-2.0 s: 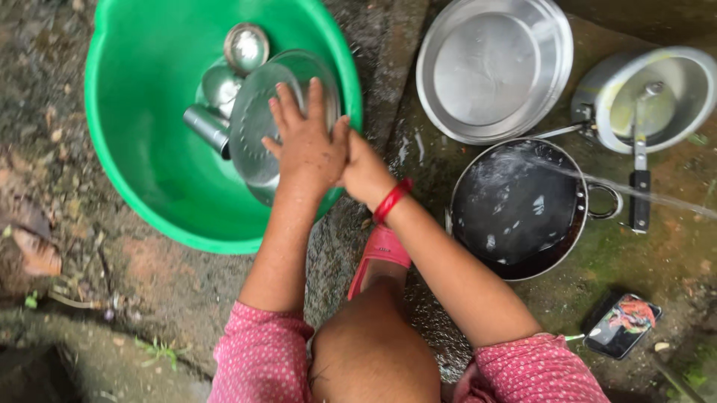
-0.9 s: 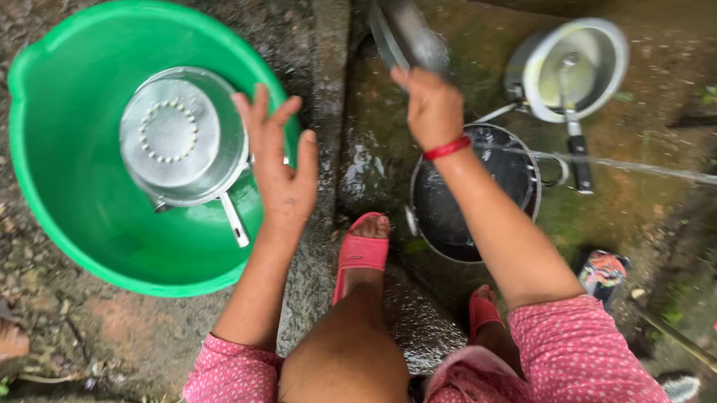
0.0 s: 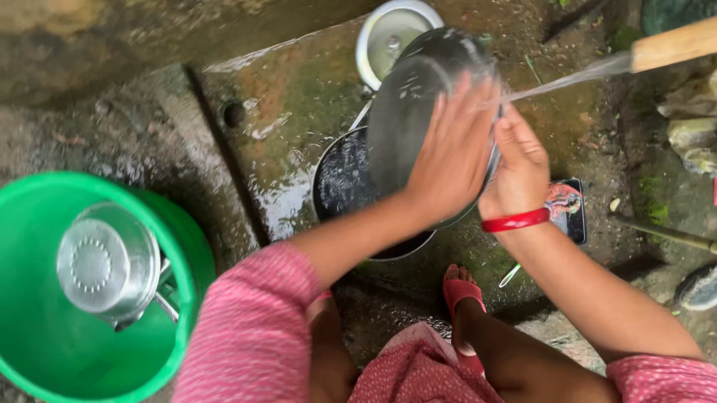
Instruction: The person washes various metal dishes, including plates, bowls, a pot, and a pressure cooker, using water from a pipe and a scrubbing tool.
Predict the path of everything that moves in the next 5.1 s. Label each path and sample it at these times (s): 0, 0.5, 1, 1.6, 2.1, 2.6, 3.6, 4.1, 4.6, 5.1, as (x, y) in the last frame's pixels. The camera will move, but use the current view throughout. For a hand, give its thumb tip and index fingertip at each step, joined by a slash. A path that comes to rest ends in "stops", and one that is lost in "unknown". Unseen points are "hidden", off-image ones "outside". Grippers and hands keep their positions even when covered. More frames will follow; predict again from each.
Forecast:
wide shallow steel basin: (432, 125) (404, 131) (404, 131) (447, 119) (430, 81) (388, 95) (414, 144) (349, 107) (419, 104) (429, 124)
left hand: (486, 142)/(489, 90) (456, 160)/(460, 115) (445, 112)/(433, 65) (366, 65)/(360, 56) (407, 100)/(404, 86) (300, 102)/(324, 93) (316, 156)/(324, 144) (284, 129)/(273, 110) (461, 153)/(471, 104) (466, 174)/(482, 129)
right hand: (502, 125)/(496, 101) (469, 130)/(462, 107) (471, 127)/(461, 103) (519, 116)/(508, 84) (405, 127)/(396, 108) (435, 154)/(423, 150) (341, 173)/(332, 114) (371, 207)/(371, 166) (503, 113)/(480, 96) (510, 133)/(489, 121)

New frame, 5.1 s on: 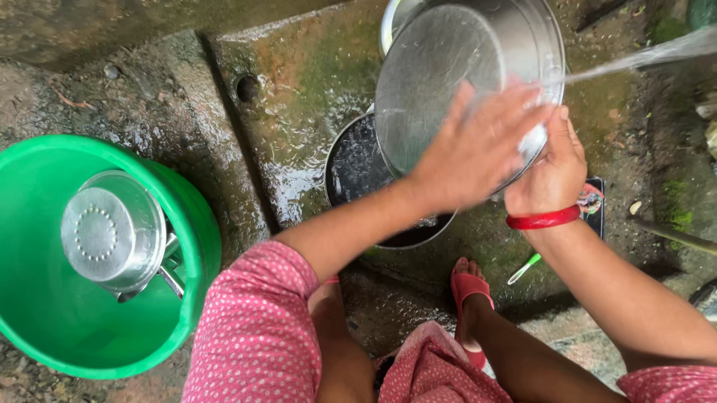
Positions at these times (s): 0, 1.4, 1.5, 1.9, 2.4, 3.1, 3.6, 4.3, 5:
wide shallow steel basin: (468, 95) (497, 66) (480, 50) (458, 75) (413, 76) (402, 109) (479, 93) (435, 140) (239, 168)
left hand: (508, 152)/(534, 102) (451, 83)/(425, 59) (478, 89)/(451, 54) (350, 48)/(385, 40) (331, 101)/(340, 94) (332, 155)/(332, 153) (376, 104)/(377, 97) (334, 87)/(334, 62) (133, 207)/(104, 195)
right hand: (566, 109)/(542, 94) (540, 63)/(530, 64) (478, 87)/(474, 68) (458, 143)/(441, 137) (460, 158)/(457, 116) (478, 88)/(491, 62) (573, 118)/(603, 112) (550, 140)/(566, 131) (421, 195)/(419, 152)

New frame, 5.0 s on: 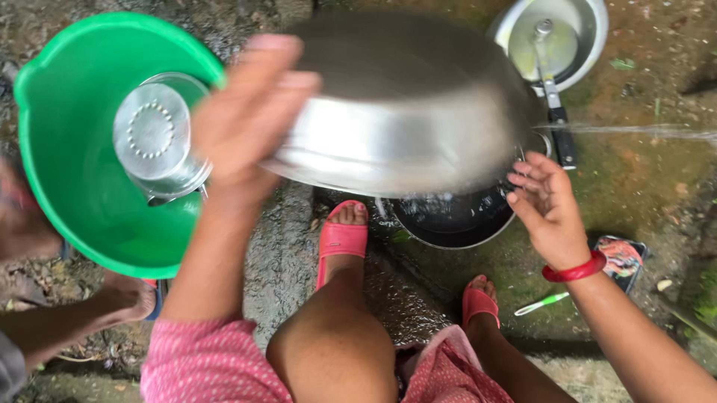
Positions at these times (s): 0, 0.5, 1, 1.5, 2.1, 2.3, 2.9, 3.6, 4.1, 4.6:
wide shallow steel basin: (398, 103) (161, 136) (179, 153) stops
two-handled wok with black interior: (457, 210) (457, 210) (481, 179) (540, 171) (608, 149) (658, 132) (682, 139) (669, 146) (704, 109) (607, 151)
left hand: (305, 99)/(305, 75) (188, 161)/(180, 99) (378, 195)/(403, 181) (486, 190)/(469, 180) (583, 170)/(594, 114) (605, 183)/(642, 127) (580, 39)/(577, 46) (668, 53)/(647, 38) (605, 213)/(667, 174) (459, 75)/(487, 89)
right hand: (516, 201)/(533, 159) (504, 209)/(503, 189) (456, 244)/(452, 229) (455, 211)/(451, 208) (608, 141)/(590, 146) (703, 150)/(647, 159) outside/(712, 206) (716, 159)/(649, 162) outside/(699, 131) outside/(653, 179)

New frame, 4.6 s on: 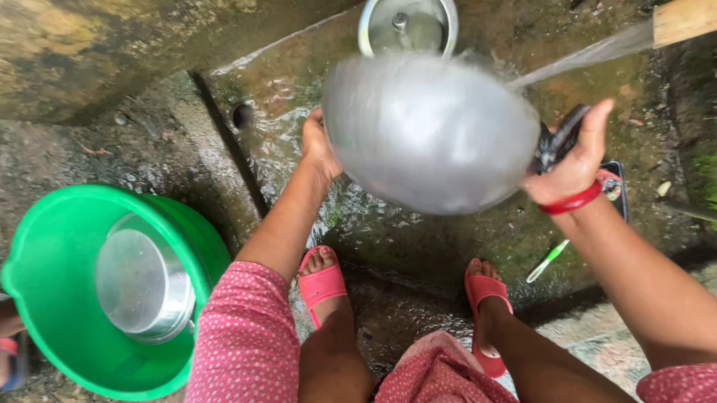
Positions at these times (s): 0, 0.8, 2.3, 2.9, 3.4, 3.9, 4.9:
two-handled wok with black interior: (431, 132) (437, 155) (388, 92) (424, 94) (415, 97) (203, 207) (104, 347)
left hand: (324, 107)/(359, 104) (368, 207)/(362, 209) (358, 120)/(315, 77) (548, 75)/outside (316, 89)/(357, 93) (92, 227)/(108, 208) (79, 391)/(108, 367)
right hand: (618, 105)/(515, 121) (508, 83)/(534, 37) (358, 167)/(350, 136) (644, 81)/(579, 53) (644, 69)/(537, 52) (353, 175)/(320, 164) (140, 369)/(164, 291)

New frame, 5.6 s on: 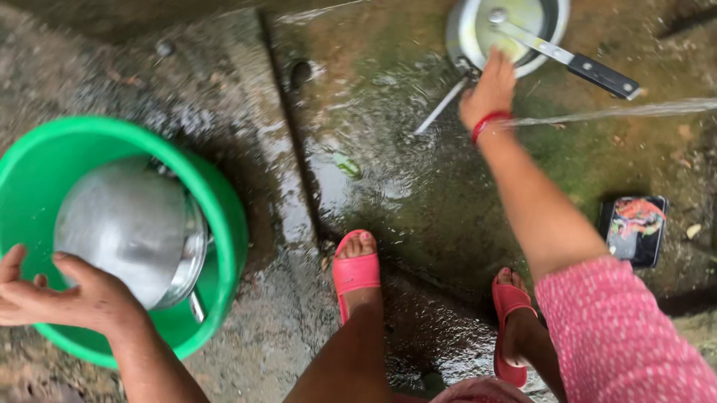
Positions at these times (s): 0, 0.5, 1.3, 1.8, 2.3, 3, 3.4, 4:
aluminium pressure cooker pot: (506, 29) (483, 98) (459, 116) (412, 120) (434, 127) (447, 131) (449, 132) (447, 123)
pressure cooker lid with black handle: (507, 25) (479, 99) (499, 117) (499, 117) (499, 117) (451, 132) (554, 99) (552, 111)
left hand: (65, 265)/(26, 262) (423, 163)/(415, 124) (393, 156)/(393, 140) (371, 164)/(361, 151) (380, 172)/(374, 157) (386, 169)/(374, 168) (389, 183)/(380, 177) (382, 188)/(376, 179)
right hand: (472, 87)/(489, 51) (449, 147)/(456, 136) (610, 183)/(608, 152) unknown

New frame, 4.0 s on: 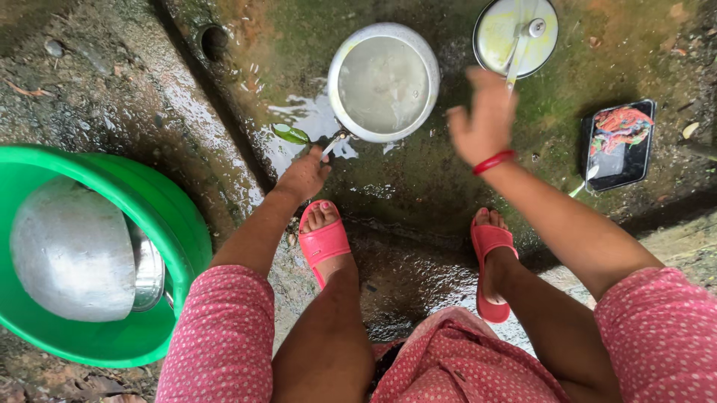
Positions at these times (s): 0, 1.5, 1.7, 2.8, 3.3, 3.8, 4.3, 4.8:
aluminium pressure cooker pot: (383, 82) (382, 89) (381, 86) (379, 92) (391, 91) (444, 108) (450, 150) (558, 142)
left hand: (327, 170)/(321, 159) (360, 48)/(330, 47) (358, 46)/(326, 44) (354, 51)/(324, 51) (355, 61)/(329, 59) (382, 123)/(364, 112) (432, 149)/(425, 133) (587, 92)/(559, 85)
right hand: (454, 117)/(469, 84) (369, 122)/(370, 112) (359, 132)/(359, 133) (357, 121)/(344, 105) (350, 121)/(341, 109) (463, 180)/(460, 140) (512, 158)/(507, 147) (576, 167)/(572, 164)

